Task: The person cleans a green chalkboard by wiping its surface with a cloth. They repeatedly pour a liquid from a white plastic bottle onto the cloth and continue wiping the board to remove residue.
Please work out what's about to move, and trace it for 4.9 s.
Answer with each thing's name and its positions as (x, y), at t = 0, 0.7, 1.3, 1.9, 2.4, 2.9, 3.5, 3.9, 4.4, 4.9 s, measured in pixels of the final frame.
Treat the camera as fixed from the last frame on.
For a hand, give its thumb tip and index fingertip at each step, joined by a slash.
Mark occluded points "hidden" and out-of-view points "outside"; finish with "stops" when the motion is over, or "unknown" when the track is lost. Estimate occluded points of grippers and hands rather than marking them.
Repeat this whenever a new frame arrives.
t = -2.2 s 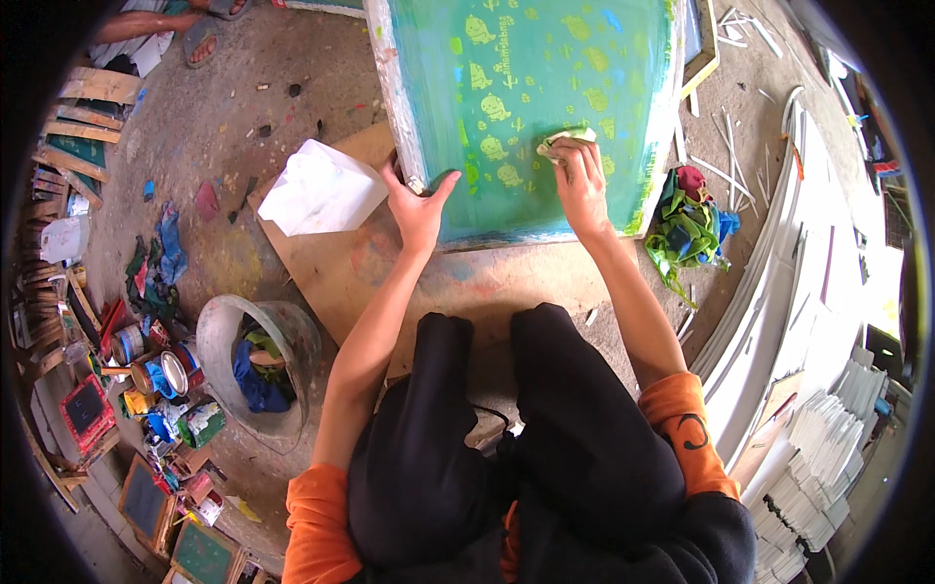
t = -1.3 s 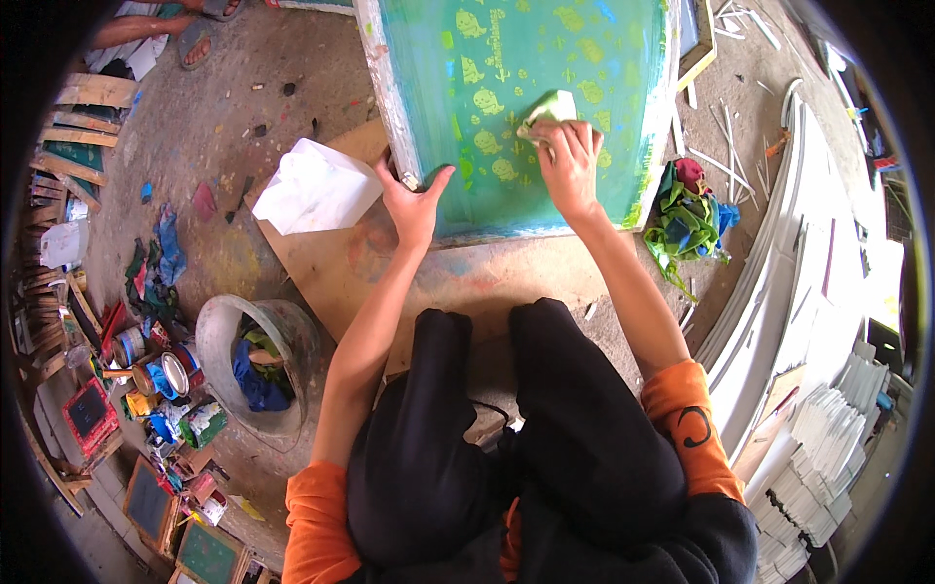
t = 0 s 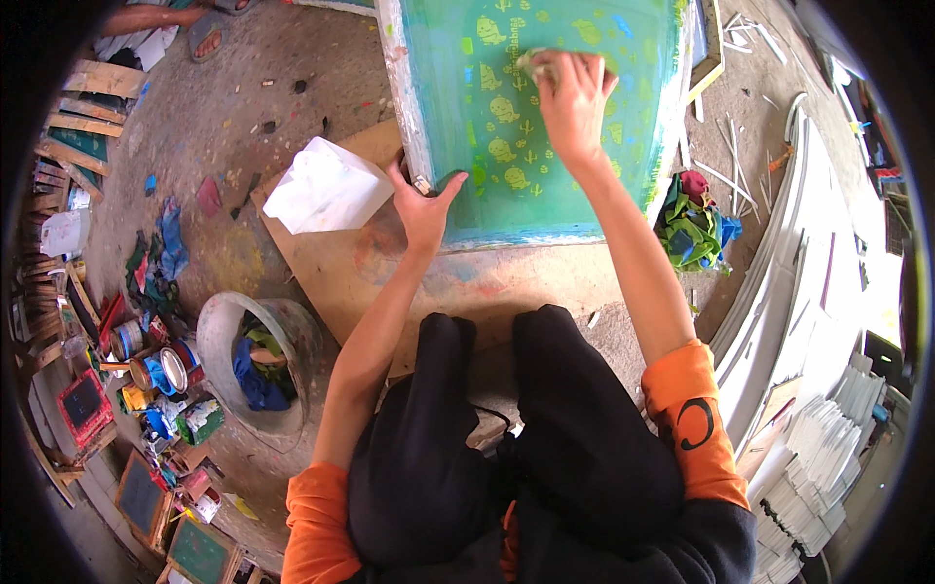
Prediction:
green screen board with frame: (544, 91) (541, 78) (534, 73) stops
stained pale wiping cloth: (552, 64) (566, 99) (573, 75) (575, 45) (577, 18) (556, 15) (569, 13) (597, 16) (576, 16) (608, 18)
left hand: (466, 172)/(407, 149) (448, 147)/(400, 131) (428, 119)/(402, 113) (428, 118)/(403, 114) (431, 118)/(406, 114) stops
right hand: (541, 73)/(537, 61) (552, 116)/(552, 99) (556, 90)/(562, 75) (558, 64)/(564, 49) (560, 33)/(570, 23) (543, 25)/(554, 14) (558, 20)/(572, 16) (574, 21)/(589, 15) (563, 28)/(575, 23) (601, 24)/(618, 18)

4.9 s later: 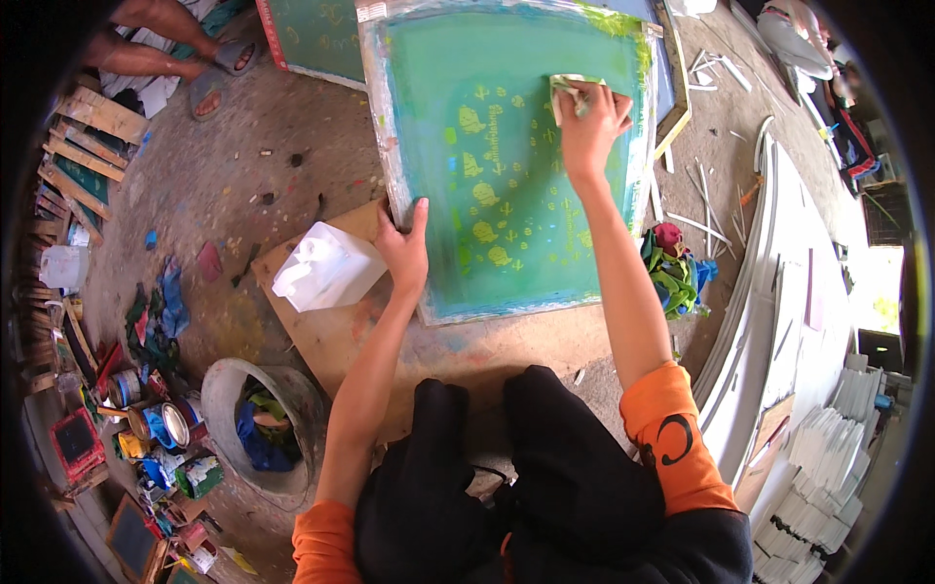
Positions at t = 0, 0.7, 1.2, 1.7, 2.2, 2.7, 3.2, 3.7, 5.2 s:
stained pale wiping cloth: (574, 91) (466, 178) (466, 147) (465, 159) (462, 131) (467, 111) (467, 126) (458, 153) (471, 259)
left hand: (423, 201)/(396, 193) (423, 200)/(396, 190) (424, 198)/(400, 191) (422, 200)/(397, 190) (421, 198)/(399, 188) (418, 198)/(399, 187) (417, 198)/(399, 187) (415, 201)/(396, 189) (434, 247)/(408, 231)
right hand: (569, 98)/(584, 90) (460, 178)/(458, 170) (460, 160)/(461, 153) (462, 166)/(457, 156) (463, 142)/(458, 133) (466, 126)/(462, 116) (465, 142)/(465, 135) (456, 152)/(461, 147) (463, 259)/(465, 252)

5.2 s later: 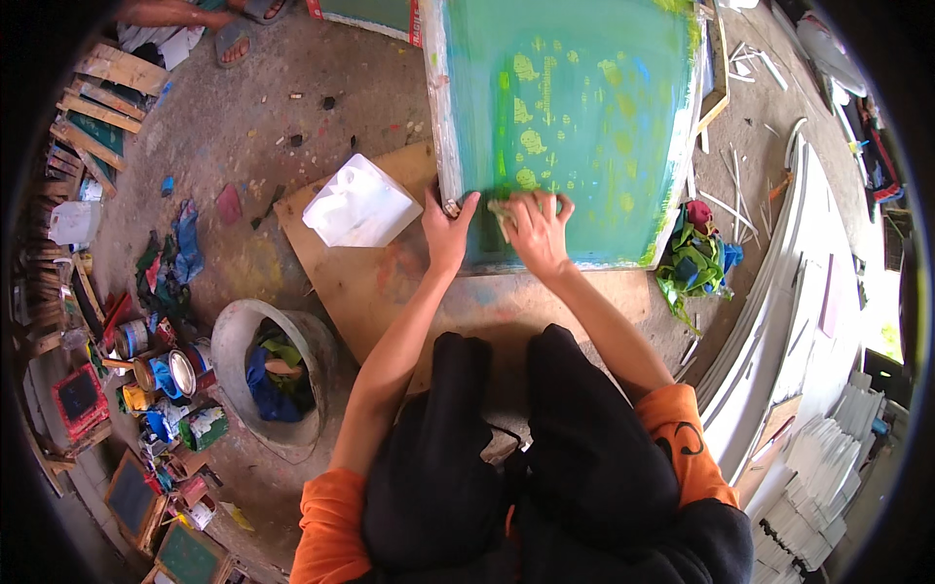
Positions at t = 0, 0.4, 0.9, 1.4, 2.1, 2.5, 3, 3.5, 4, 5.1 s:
stained pale wiping cloth: (511, 210) (517, 219) (519, 209) (523, 210) (592, 181) (528, 246) (429, 166) (500, 169) (568, 212) (529, 192)
white plastic bottle: (359, 204) (359, 204) (359, 204) (359, 204) (359, 204) (359, 204) (359, 204) (388, 205) (400, 248) (402, 231)
left hand: (474, 195)/(447, 177) (474, 200)/(446, 184) (476, 199)/(448, 185) (476, 200)/(447, 183) (575, 231)/(549, 151) (423, 248)/(432, 184) (365, 226)/(306, 199) (397, 225)/(371, 178) (441, 255)/(474, 201) (408, 233)/(358, 189)
right hand: (503, 210)/(506, 202) (506, 217)/(505, 207) (514, 214)/(514, 206) (518, 212)/(524, 204) (636, 192)/(630, 158) (667, 232)/(594, 183) (421, 149)/(436, 143) (517, 164)/(507, 160) (593, 215)/(568, 195) (566, 192)/(551, 185)

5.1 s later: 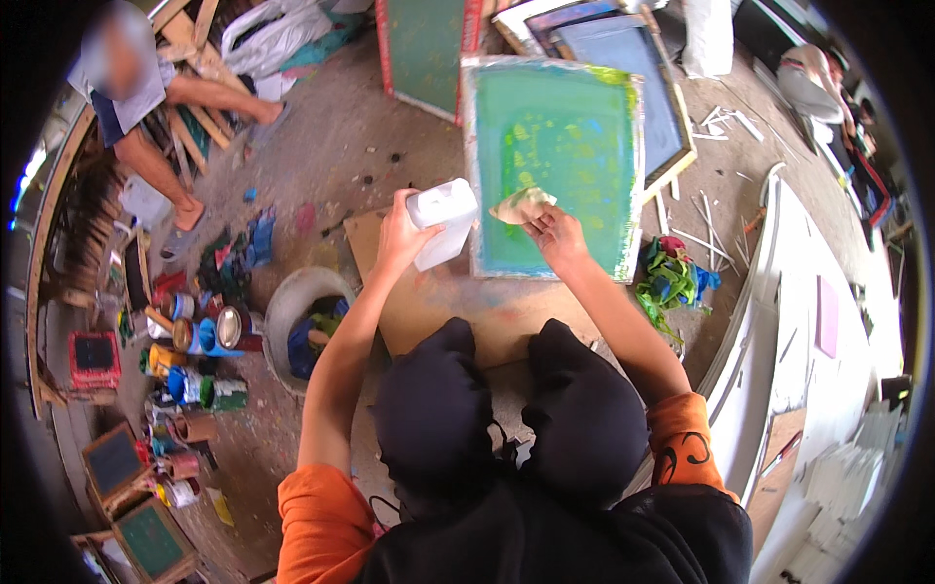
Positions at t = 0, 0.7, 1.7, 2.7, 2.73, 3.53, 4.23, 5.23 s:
stained pale wiping cloth: (522, 206) (593, 176) (599, 146) (601, 131) (601, 135) (598, 132) (604, 147) (607, 130)
white plastic bottle: (441, 222) (412, 227) stops
left hand: (444, 226)/(418, 194) (502, 177)/(478, 142) (464, 157)/(448, 159) stops
right hand: (544, 205)/(536, 202) (608, 177)/(596, 172) (585, 166)/(593, 140) (594, 144)/(595, 133) (595, 146)/(596, 136) (597, 134)/(598, 133) (599, 146)/(599, 143) (600, 139)/(596, 133)

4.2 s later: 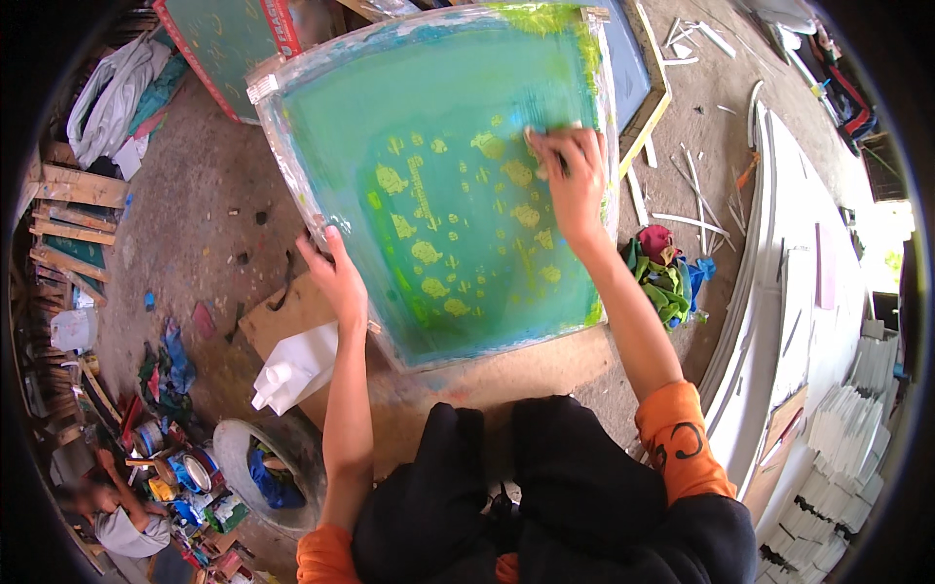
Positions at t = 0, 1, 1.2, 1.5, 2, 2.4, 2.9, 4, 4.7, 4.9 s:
stained pale wiping cloth: (549, 145) (551, 109) (557, 114) (550, 119) (528, 105) (517, 107) (552, 131) (565, 192) (573, 149) (568, 169)
right hand: (541, 144)/(541, 139) (541, 126)/(533, 119) (543, 125)/(535, 118) (535, 124)/(527, 117) (511, 121)/(506, 117) (509, 127)/(501, 119) (540, 150)/(528, 139) (548, 204)/(539, 195) (559, 162)/(553, 153) (550, 182)/(550, 175)

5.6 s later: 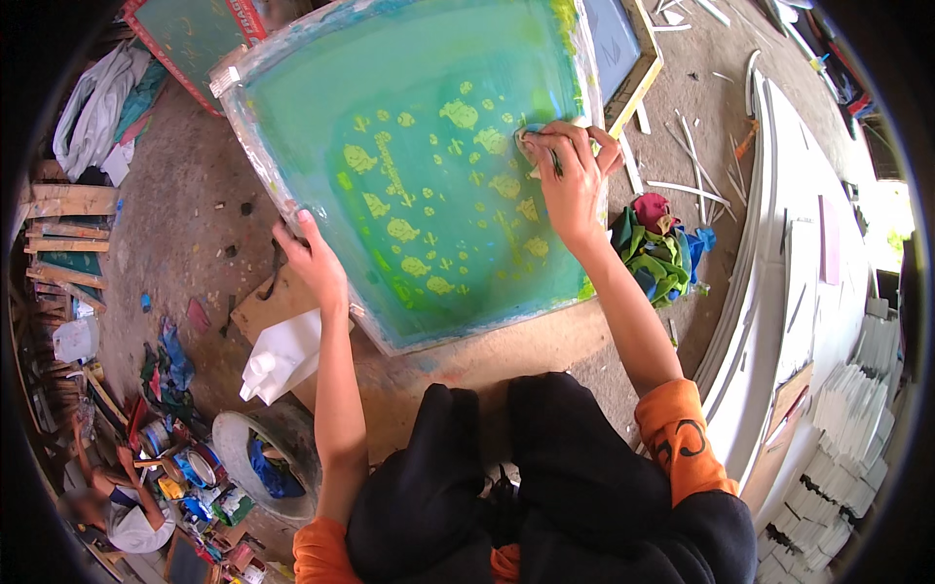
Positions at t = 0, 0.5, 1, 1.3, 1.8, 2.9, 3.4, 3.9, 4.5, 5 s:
stained pale wiping cloth: (544, 143) (549, 132) (560, 146) (555, 148) (563, 128) (570, 99) (555, 97) (565, 98) (578, 122) (577, 85)
right hand: (538, 155)/(535, 146) (536, 165)/(519, 149) (561, 201)/(531, 165) (554, 200)/(522, 160) (548, 175)/(538, 134) (535, 143)/(543, 99) (518, 147)/(525, 98) (529, 152)/(537, 107) (545, 161)/(548, 120) (546, 125)/(548, 86)

